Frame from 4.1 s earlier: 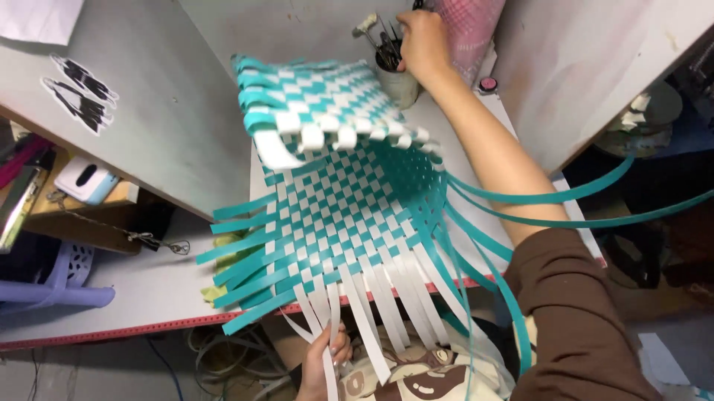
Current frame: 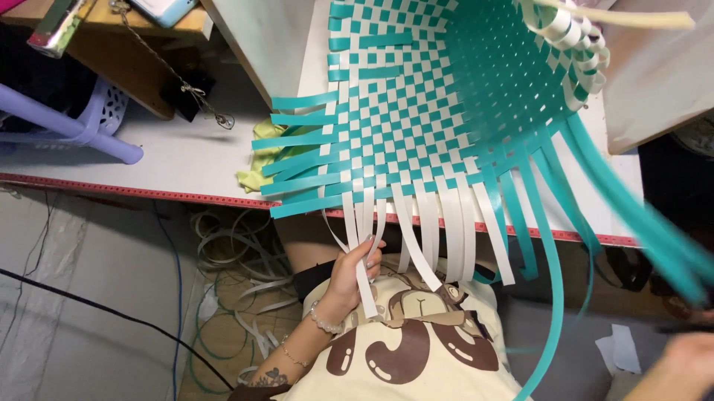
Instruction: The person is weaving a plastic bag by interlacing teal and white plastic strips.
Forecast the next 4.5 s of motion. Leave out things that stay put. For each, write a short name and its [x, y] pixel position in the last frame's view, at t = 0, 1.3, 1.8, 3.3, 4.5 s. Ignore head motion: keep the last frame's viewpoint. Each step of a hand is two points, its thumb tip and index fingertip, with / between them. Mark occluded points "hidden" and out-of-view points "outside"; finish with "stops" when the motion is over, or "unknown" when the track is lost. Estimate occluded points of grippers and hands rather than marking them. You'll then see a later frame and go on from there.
teal and white woven plastic bag: [446, 95] [434, 129] [432, 121] [443, 121] [449, 117]
black tweezers: [686, 329] [490, 187] [423, 85] [360, 123] [366, 117]
left hand: [371, 239]/[384, 245] [380, 244]/[399, 248] [381, 233]/[400, 244] [374, 218]/[365, 252] [380, 202]/[326, 133]
right hand: outside [461, 189]/[445, 181] [398, 103]/[396, 93] [347, 154]/[346, 130] [335, 157]/[352, 104]

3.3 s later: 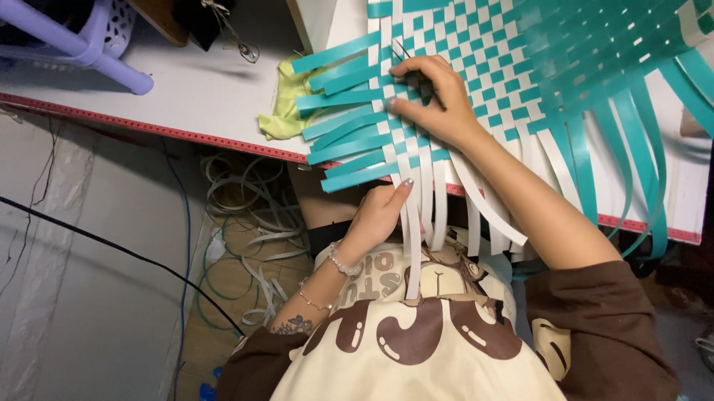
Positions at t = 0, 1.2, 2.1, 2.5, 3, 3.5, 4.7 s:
teal and white woven plastic bag: [513, 72] [518, 69] [497, 77] [501, 72] [510, 73] [502, 80] [497, 78]
black tweezers: [411, 67] [416, 60] [580, 43] [627, 77] [631, 76] [587, 81] [605, 80]
left hand: [410, 181]/[396, 217] [419, 163]/[366, 76] [395, 126]/[378, 81] [396, 127]/[378, 82] [391, 132]/[375, 85] [396, 134]/[373, 85] [398, 135]/[373, 83]
right hand: [390, 103]/[393, 74] [372, 106]/[401, 42] [548, 30]/[541, 16] [600, 54]/[599, 58] [603, 44]/[606, 49] [554, 64]/[555, 76] [575, 58]/[581, 68]

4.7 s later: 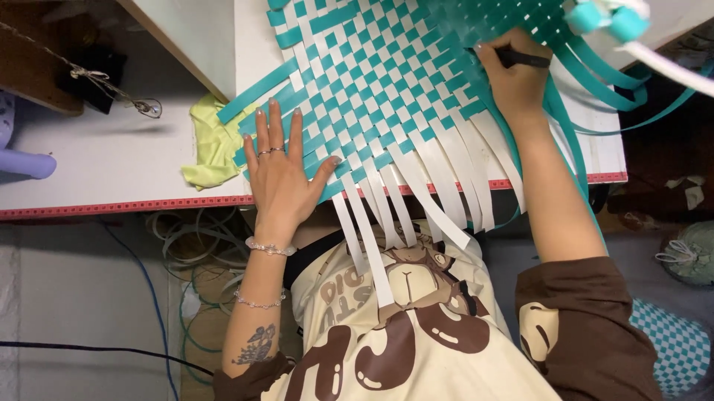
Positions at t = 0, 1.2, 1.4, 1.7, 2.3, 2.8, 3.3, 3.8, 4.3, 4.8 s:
teal and white woven plastic bag: [413, 78] [423, 82] [423, 82] [423, 80] [425, 73] [428, 72] [430, 73] [440, 76] [450, 71] [403, 73]
black tweezers: [511, 57] [504, 73] [504, 71] [501, 67] [546, 79] [521, 116] [535, 108] [501, 130] [503, 154] [454, 131]
left hand: [335, 155]/[297, 109] [337, 154]/[300, 110] [337, 154]/[299, 110] [337, 155]/[299, 111] [338, 165]/[299, 119] [308, 225]/[305, 132] [285, 198]/[296, 157] [268, 99]/[275, 98] outside [215, 81]/[202, 27]
right hand: [479, 43]/[487, 50] [484, 57]/[490, 69] [485, 55]/[491, 68] [485, 52]/[491, 66] [523, 53]/[532, 52] [492, 103]/[483, 89] [512, 93]/[494, 79] [488, 120]/[476, 94] [476, 137]/[469, 94] [435, 117]/[428, 94]

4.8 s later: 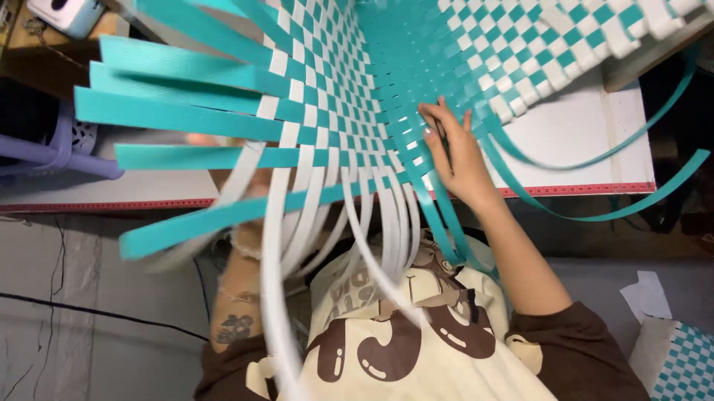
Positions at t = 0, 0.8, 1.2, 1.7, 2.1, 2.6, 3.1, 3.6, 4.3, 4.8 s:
teal and white woven plastic bag: [390, 89] [371, 85] [369, 86] [370, 93] [362, 95] [365, 92] [362, 83] [357, 90] [362, 91] [356, 93]
black tweezers: [444, 141] [414, 136] [420, 135] [424, 139] [423, 142] [425, 145] [426, 145] [427, 148] [437, 137] [439, 62]
left hand: [230, 102]/[218, 61] [256, 217]/[257, 195] [272, 236]/[279, 217] [304, 204]/[316, 191] [310, 194]/[322, 173] [333, 173]/[330, 156] [331, 169]/[326, 149] [304, 159]/[187, 138] [267, 168]/[250, 179] [290, 152]/[284, 153]
right hand: [424, 129]/[419, 107] [400, 124]/[397, 104] [406, 122]/[404, 95] [408, 125]/[403, 100] [409, 128]/[402, 105] [412, 130]/[405, 108] [411, 133]/[404, 110] [413, 133]/[406, 111] [425, 121]/[416, 95] [407, 63]/[404, 57]

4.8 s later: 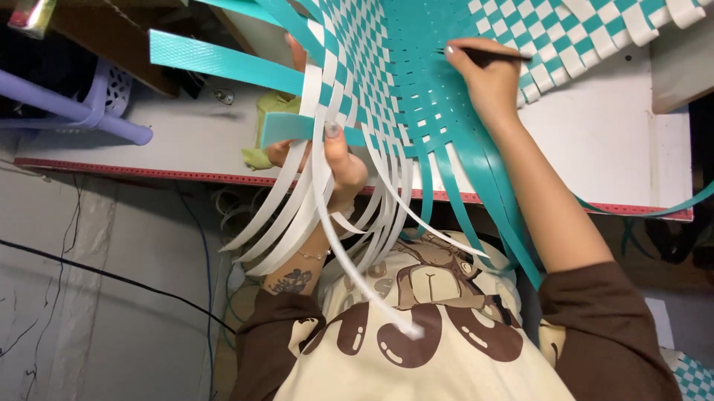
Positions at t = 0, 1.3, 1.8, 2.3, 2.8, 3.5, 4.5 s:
teal and white woven plastic bag: [407, 72] [401, 89] [394, 87] [396, 90] [396, 88] [396, 88] [395, 77]
black tweezers: [485, 55] [448, 48] [444, 51] [439, 53] [443, 49] [447, 50] [440, 61]
left hand: [330, 127]/[324, 127] [347, 116]/[328, 88] [348, 115]/[334, 91] [341, 122]/[327, 109] [340, 122]/[313, 105] [335, 128]/[297, 111] [326, 127]/[288, 118]
right hand: [452, 51]/[449, 46] [430, 42]/[437, 65] [414, 55]/[415, 60] [411, 56]/[414, 63] [415, 51]/[419, 63] [419, 52]/[422, 63] [408, 70]/[409, 77]

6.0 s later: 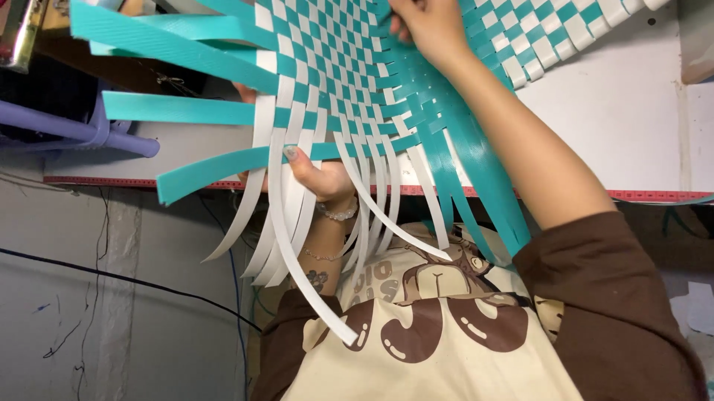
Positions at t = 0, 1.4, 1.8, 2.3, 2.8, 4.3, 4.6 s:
teal and white woven plastic bag: [379, 76] [378, 85] [373, 86] [371, 88] [368, 91] [372, 89] [377, 93]
black tweezers: [387, 16] [389, 28] [389, 27] [394, 33] [385, 39] [403, 43] [410, 51]
left hand: [292, 146]/[286, 103] [286, 153]/[273, 111] [277, 149]/[278, 109] [285, 158]/[279, 139] [309, 146]/[286, 158] [298, 150]/[275, 161] [281, 158]/[274, 140]
right hand: outside/[391, 16] [372, 26]/[374, 40] [374, 24]/[378, 37] [379, 27]/[382, 43] [365, 40]/[368, 50] [381, 43]/[388, 56] [381, 59]/[388, 71]

